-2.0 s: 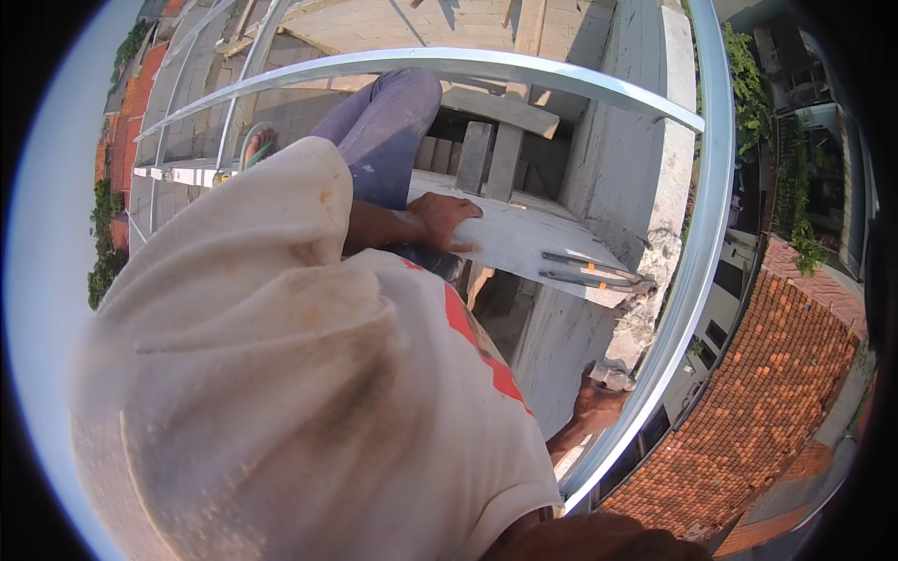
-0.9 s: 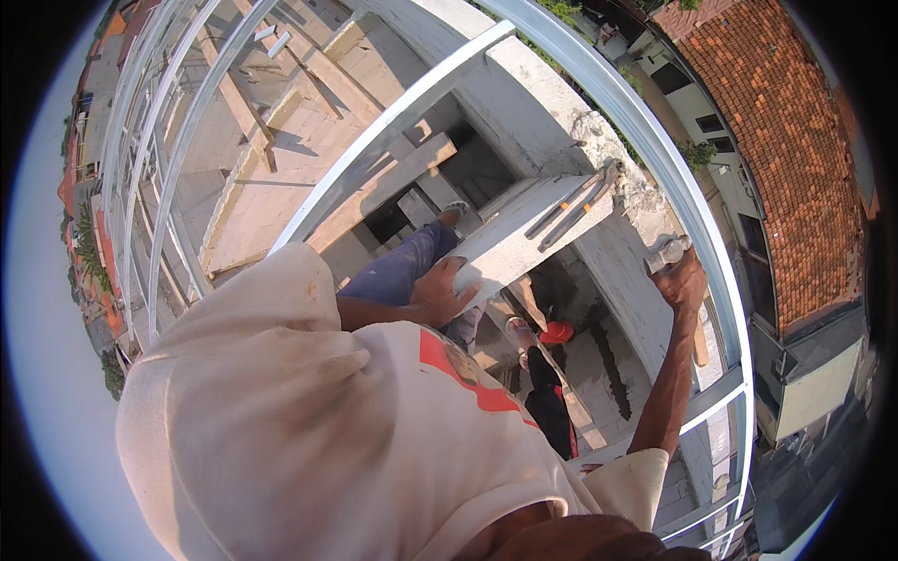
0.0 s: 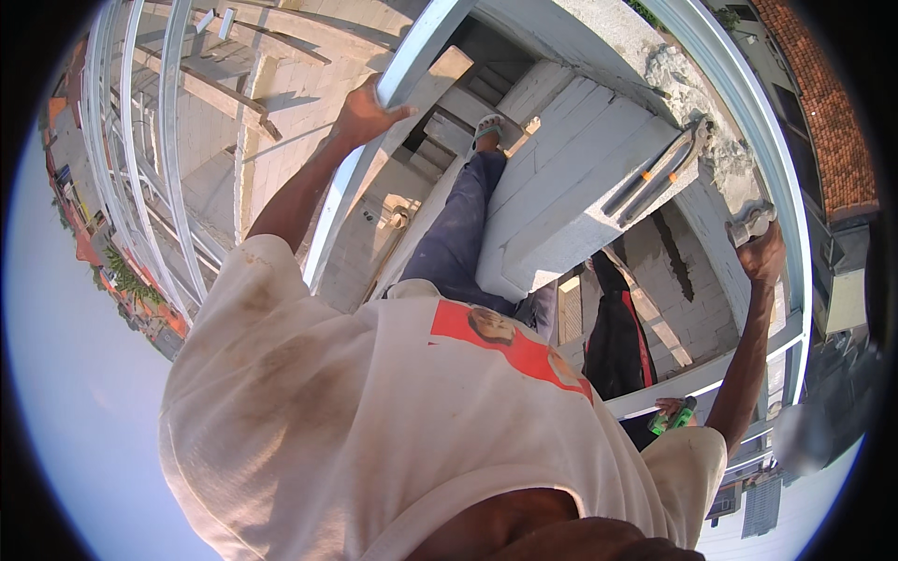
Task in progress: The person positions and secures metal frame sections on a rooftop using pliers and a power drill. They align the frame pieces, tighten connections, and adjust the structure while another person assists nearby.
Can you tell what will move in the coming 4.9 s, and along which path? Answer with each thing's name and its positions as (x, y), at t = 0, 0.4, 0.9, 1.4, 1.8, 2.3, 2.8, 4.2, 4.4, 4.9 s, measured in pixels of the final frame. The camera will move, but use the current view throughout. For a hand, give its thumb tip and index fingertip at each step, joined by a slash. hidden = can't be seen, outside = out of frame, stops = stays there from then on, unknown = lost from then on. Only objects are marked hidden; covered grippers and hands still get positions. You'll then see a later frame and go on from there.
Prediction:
hammer with wooden handle: (758, 236) (754, 255) (744, 256) (722, 253) (705, 235) (699, 224) (694, 213) (753, 235) (752, 241) (749, 252)
left hand: (414, 110)/(385, 79) (402, 111)/(384, 92) (389, 118)/(376, 97) (434, 32)/(429, 25) (417, 37)/(411, 28) (416, 38)/(398, 34) (406, 39)/(396, 25) (456, 28)/(433, 4) (453, 32)/(429, 6) (449, 22)/outside
right hand: (733, 225)/(760, 204) (733, 235)/(764, 212) (731, 250)/(762, 218) (724, 262)/(756, 230) (719, 261)/(752, 233) (723, 258)/(755, 230) (728, 255)/(760, 227) (752, 227)/(768, 198) (742, 224)/(759, 204) (726, 226)/(755, 195)

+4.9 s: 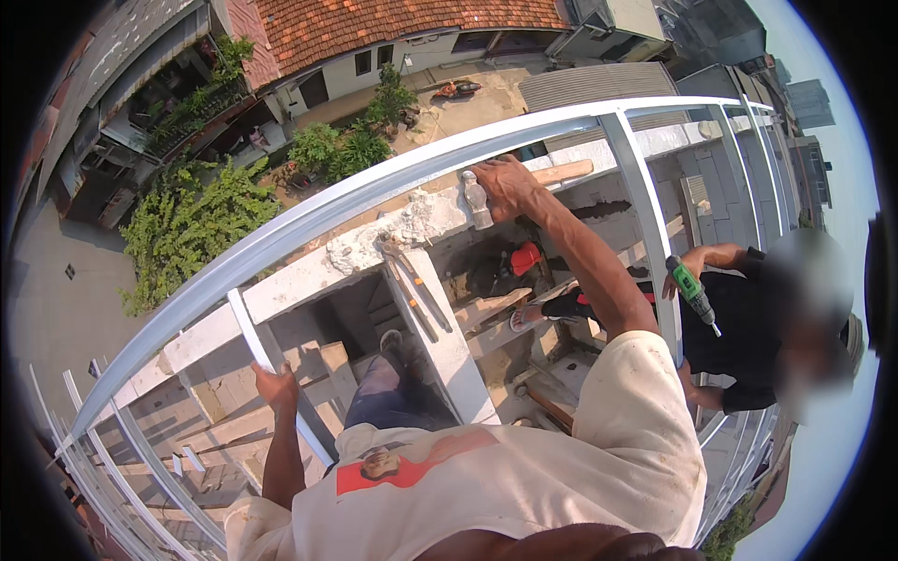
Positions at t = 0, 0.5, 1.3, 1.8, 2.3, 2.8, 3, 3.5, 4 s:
hammer with wooden handle: (522, 185) (508, 184) (516, 183) (517, 179) (515, 175) (516, 177) (517, 176) (517, 178) (515, 166)
left hand: (284, 364)/(257, 359) (253, 350)/(221, 336) (229, 64)/(210, 48) (249, 93)/(233, 67) (319, 201)/(307, 174) (338, 200)/(318, 173) (337, 203)/(317, 173) (320, 239)/(296, 205) (272, 241)/(261, 226)
right hand: (495, 210)/(471, 171) (479, 217)/(443, 158) (478, 215)/(462, 187) (476, 216)/(462, 189) (472, 213)/(458, 189) (475, 217)/(461, 190) (476, 217)/(461, 189) (476, 215)/(463, 189) (473, 205)/(457, 177)

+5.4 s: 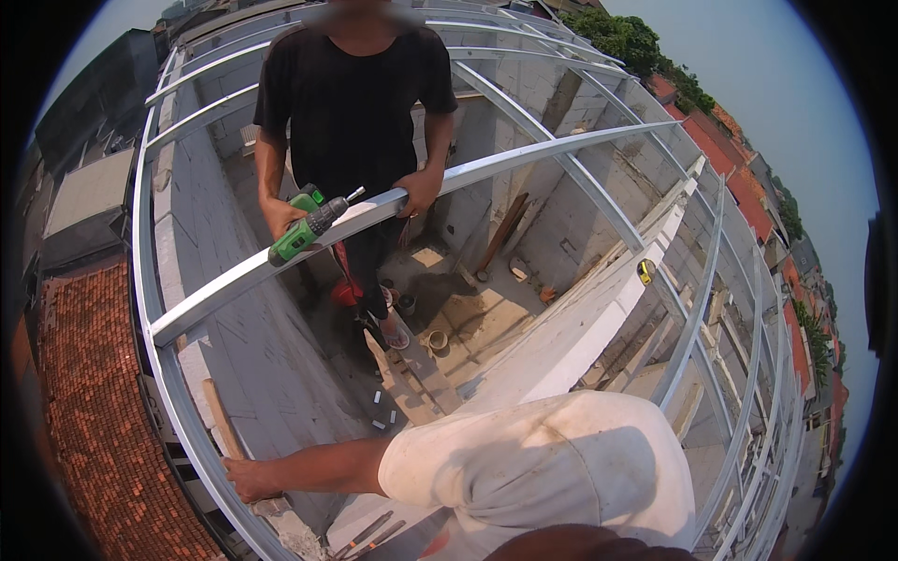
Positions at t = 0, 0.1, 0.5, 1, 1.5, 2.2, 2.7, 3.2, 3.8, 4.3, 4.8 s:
hammer with wooden handle: (234, 446) (243, 437) (241, 437) (245, 438) (245, 432) (237, 424) (236, 435) stops
left hand: (287, 517)/(259, 523) (288, 498)/(260, 503) (278, 497)/(253, 500) (287, 523)/(264, 529) outside outside outside (447, 553)/(449, 538) (464, 542)/(467, 525) outside/(537, 545) (552, 560)/(543, 543)
right hand: (255, 490)/(254, 492) (262, 483)/(261, 485) (268, 485)/(260, 485) (273, 485)/(266, 488) (276, 482)/(265, 485) (275, 447)/(237, 474) (271, 456)/(238, 486) (271, 458)/(240, 484) (275, 464)/(248, 487) stops

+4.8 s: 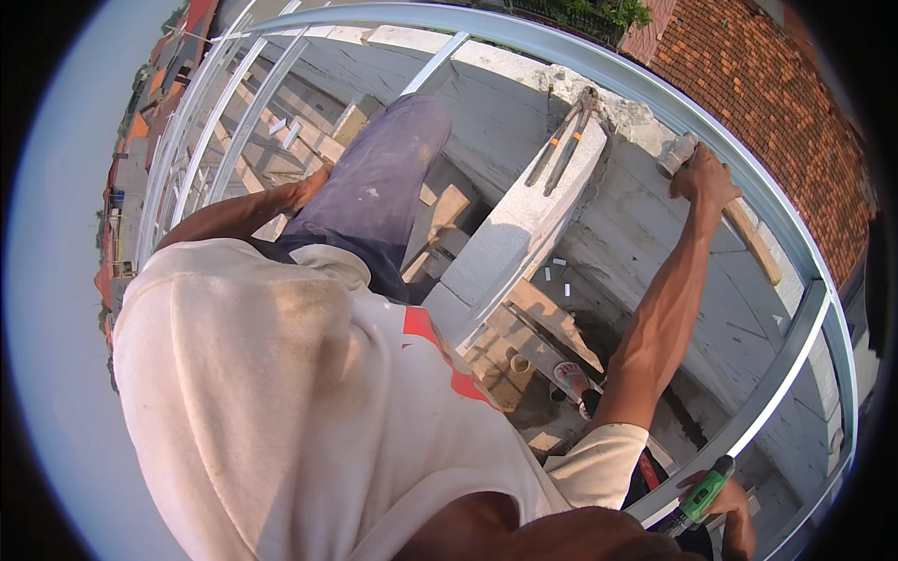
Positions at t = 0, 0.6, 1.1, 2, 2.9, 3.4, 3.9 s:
hammer with wooden handle: (730, 208) (728, 206) (732, 204) (719, 194) (504, 310) (509, 310) (520, 332)
left hand: (348, 169)/(363, 187) (318, 159)/(329, 177) (285, 122)/(292, 140) (393, 174)/(381, 162) (389, 192)/(387, 174) (393, 196)/(393, 174) (383, 82)/(384, 62)
right hand: (684, 195)/(696, 159) (686, 194)/(698, 151) (686, 190)/(699, 139) (705, 195)/(713, 175) (510, 282)/(530, 308) (503, 279)/(550, 306) (509, 299)/(556, 322)

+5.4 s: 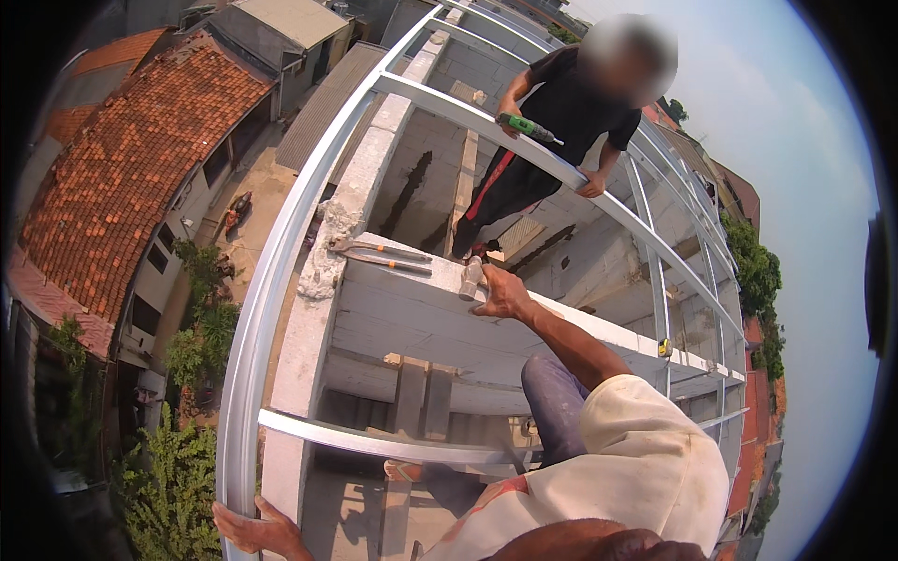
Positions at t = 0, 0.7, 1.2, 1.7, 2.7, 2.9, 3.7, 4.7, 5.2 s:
hammer with wooden handle: (498, 289) (488, 288) (511, 294) (499, 288) (477, 278) (511, 291) (480, 433) (428, 393) (432, 404)
left hand: (252, 495)/(215, 502) (252, 502)/(212, 505) (249, 514)/(226, 502) (255, 494)/(215, 501) (266, 484)/(203, 475) (268, 490)/(199, 477) (269, 516)/(208, 502) (262, 517)/(184, 501) (274, 526)/(201, 509)
right hand: (476, 310)/(480, 271) (479, 306)/(484, 273) (479, 311)/(483, 275) (453, 304)/(453, 268) (470, 278)/(478, 269) (477, 279)/(487, 266) (495, 439)/(497, 439) (450, 412)/(451, 404) (469, 422)/(465, 412)

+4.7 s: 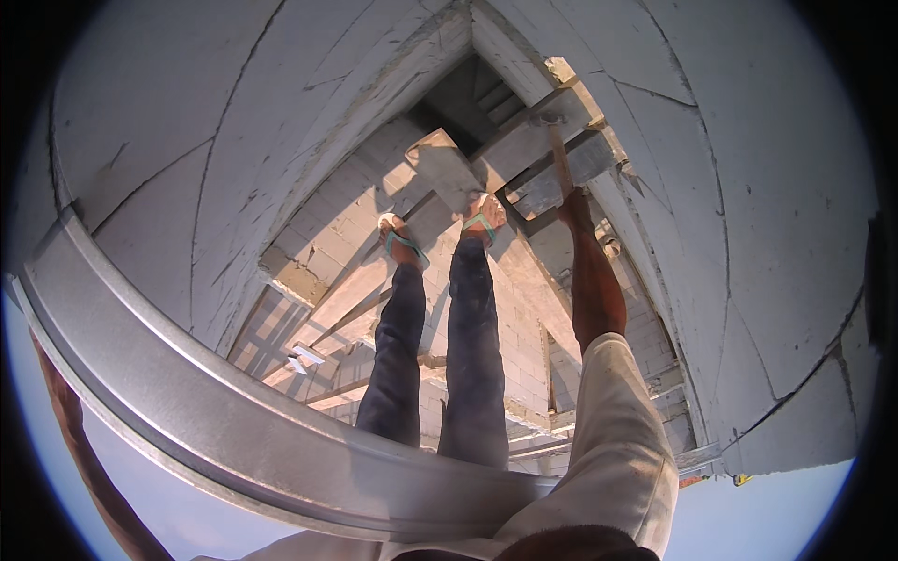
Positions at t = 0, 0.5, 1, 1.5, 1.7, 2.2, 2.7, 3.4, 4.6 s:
left hand: (77, 346)/(36, 289) (121, 316)/(58, 283) (120, 270)/(60, 245) (118, 264)/(64, 239) (87, 232)/(68, 229) (95, 260)/(80, 252) (100, 271)/(93, 263) (49, 211)/(40, 234) (40, 232)/(27, 258)
right hand: (563, 197)/(574, 189) (566, 259)/(577, 236) unknown

